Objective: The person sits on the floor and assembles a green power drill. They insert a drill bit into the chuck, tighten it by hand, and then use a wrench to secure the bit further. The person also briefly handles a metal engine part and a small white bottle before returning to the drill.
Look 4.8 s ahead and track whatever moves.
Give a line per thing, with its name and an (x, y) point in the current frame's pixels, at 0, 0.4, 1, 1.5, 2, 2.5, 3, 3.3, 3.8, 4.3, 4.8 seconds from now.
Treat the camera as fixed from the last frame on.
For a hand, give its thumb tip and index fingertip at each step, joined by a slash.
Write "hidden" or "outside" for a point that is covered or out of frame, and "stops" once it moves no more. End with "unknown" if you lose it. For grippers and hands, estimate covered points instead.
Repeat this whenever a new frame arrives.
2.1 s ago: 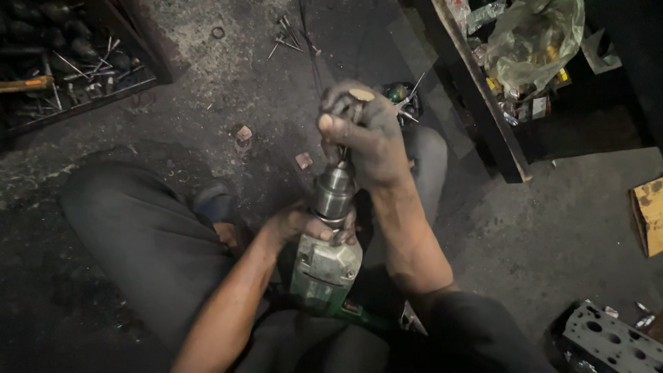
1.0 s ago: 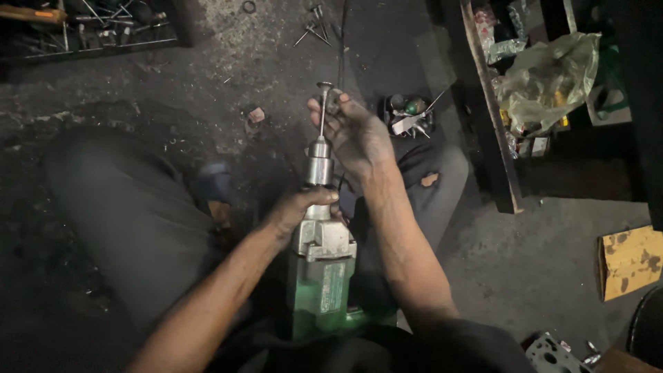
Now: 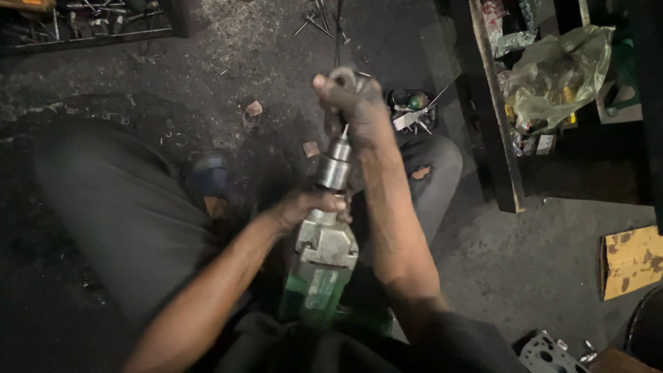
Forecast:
green power drill: (324, 249) (316, 242) (320, 242) (323, 243) (323, 241) (323, 243) (321, 240) (319, 239) (321, 233) stops
metal engine valve (drill bit): (348, 110) (331, 91) (333, 100) (334, 100) (343, 100) (336, 105) (339, 105) (337, 103) stops
small piece of sandpaper: (343, 79) (329, 81) (376, 71) (358, 74) (350, 76) (351, 91) stops
left hand: (335, 201)/(345, 197) (328, 192)/(333, 198) (332, 194)/(338, 193) (334, 199)/(340, 195) (334, 194)/(340, 191) (332, 196)/(338, 199) (326, 192)/(333, 196) (326, 189)/(334, 191) (328, 187)/(341, 191) (328, 184)/(338, 188) (329, 184)/(337, 186)
right hand: (322, 80)/(335, 90) (310, 80)/(308, 90) (383, 72)/(378, 55) (370, 71)/(350, 69) (371, 73)/(336, 75) (351, 91)/(342, 86) (357, 90)/(341, 89) (354, 89)/(340, 91) (353, 87)/(343, 85) stops

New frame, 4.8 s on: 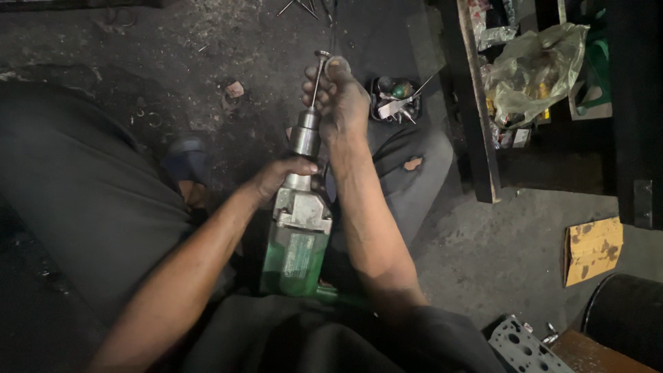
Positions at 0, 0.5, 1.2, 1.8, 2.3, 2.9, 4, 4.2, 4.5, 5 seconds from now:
metal engine valve (drill bit): (318, 79) (315, 78) (314, 78) (308, 77) (318, 79) (319, 82) (325, 80) (327, 80) (332, 83) (334, 83)
left hand: (310, 167)/(318, 170) (309, 166)/(317, 169) (309, 164)/(318, 167) (309, 163)/(316, 168) (311, 170)/(319, 174) (311, 170)/(321, 172) (314, 175)/(323, 177) (315, 176)/(326, 176) stops
right hand: (335, 64)/(325, 63) (333, 65)/(321, 63) (335, 64)/(321, 62) (319, 73)/(308, 69) (306, 64)/(303, 67) (309, 63)/(306, 66) (305, 71)/(310, 69) (306, 65)/(307, 64) (312, 65)/(312, 67) (321, 69)/(321, 66)

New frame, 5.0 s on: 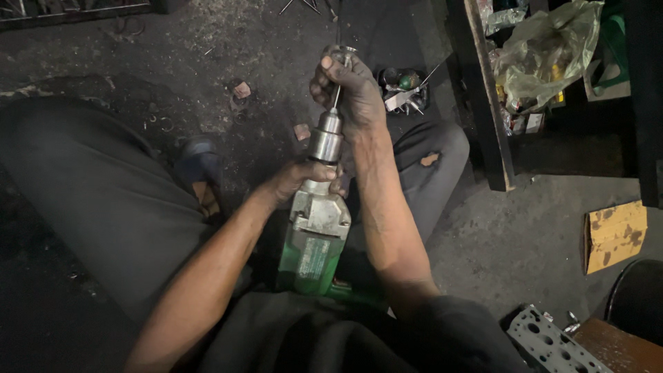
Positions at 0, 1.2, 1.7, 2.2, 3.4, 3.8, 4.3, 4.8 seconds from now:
metal engine valve (drill bit): (342, 77) (350, 81) (358, 82) (354, 81) (345, 73) stops
right hand: (328, 63)/(328, 60) (334, 66)/(335, 64) (346, 70)/(345, 61) (339, 68)/(345, 67) (328, 68)/(335, 62) (330, 70)/(335, 66) (321, 75)/(327, 67) (328, 70)/(333, 65)

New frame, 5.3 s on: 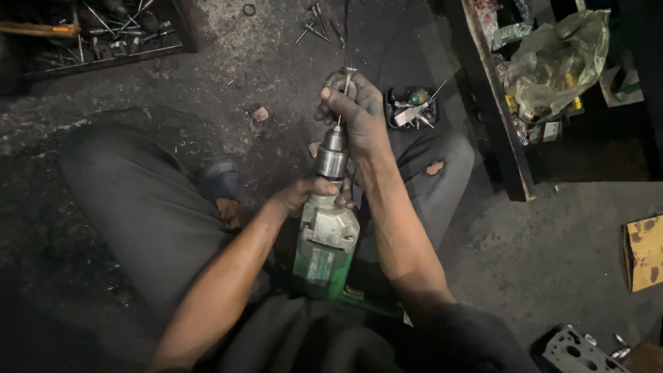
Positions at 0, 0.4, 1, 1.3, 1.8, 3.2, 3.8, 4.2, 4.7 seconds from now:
metal engine valve (drill bit): (345, 92) (350, 89) (356, 89) (355, 88) (351, 85) (336, 88) (329, 86) stops
left hand: (333, 189)/(346, 189) (334, 189)/(348, 189) (338, 191)/(351, 187) (338, 190)/(350, 187) (337, 187)/(348, 183) (332, 183)/(341, 181) (326, 180)/(333, 184) (323, 177)/(331, 181) (325, 181)/(337, 182)
right hand: (324, 91)/(329, 84) (332, 79)/(333, 80) (335, 74)/(339, 80) (341, 77)/(342, 79) (330, 70)/(331, 74) (318, 80)/(324, 71) (311, 87)/(317, 80) stops

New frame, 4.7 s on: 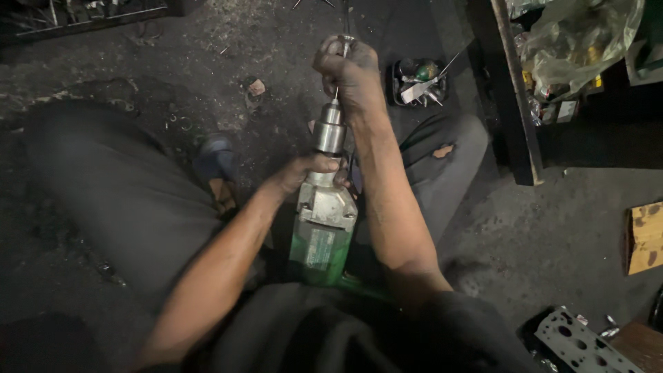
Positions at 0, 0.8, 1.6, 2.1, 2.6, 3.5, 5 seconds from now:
metal engine valve (drill bit): (343, 62) (343, 79) (341, 67) (345, 64) (345, 66) (347, 65) (354, 67)
right hand: (321, 63)/(325, 56) (324, 41)/(331, 44) (315, 56)/(327, 60) (318, 51)/(328, 56) (316, 50)/(327, 56) (323, 53)/(333, 52) (328, 58)/(336, 51)

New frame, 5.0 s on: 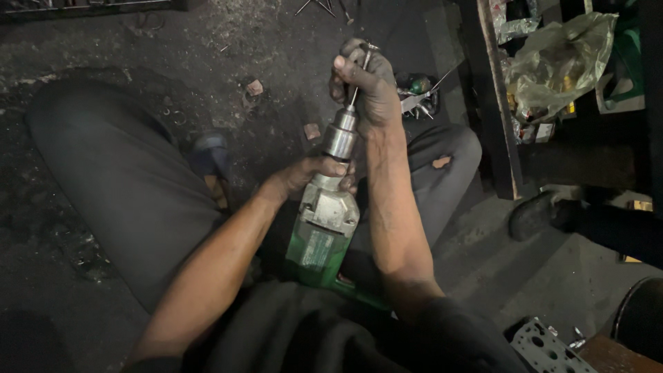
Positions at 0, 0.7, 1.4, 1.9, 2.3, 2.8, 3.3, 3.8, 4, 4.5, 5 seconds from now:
green power drill: (326, 216) (328, 216) (328, 219) (333, 241) (344, 268) (346, 277) (339, 277) (336, 279) stops
metal engine valve (drill bit): (363, 73) (367, 72) (368, 77) (374, 105) (375, 174) (403, 205) (393, 211) (386, 229) (386, 229) (387, 238) (381, 234)
left hand: (340, 171)/(352, 170) (341, 172)/(354, 172) (343, 175)/(355, 173) (349, 219)/(360, 202) (345, 272)/(364, 244) (350, 286)/(360, 266) (338, 285)/(356, 258) (329, 287)/(353, 263) (333, 290)/(356, 263) (334, 293)/(364, 260) (333, 290)/(358, 260)
right hand: (338, 62)/(345, 56) (340, 64)/(349, 59) (344, 63)/(348, 52) (423, 60)/(416, 33) (446, 100)/(409, 62) (332, 184)/(418, 132) (326, 182)/(394, 178) (340, 170)/(392, 188) (338, 176)/(391, 195) (338, 184)/(391, 201) (344, 188)/(391, 207)

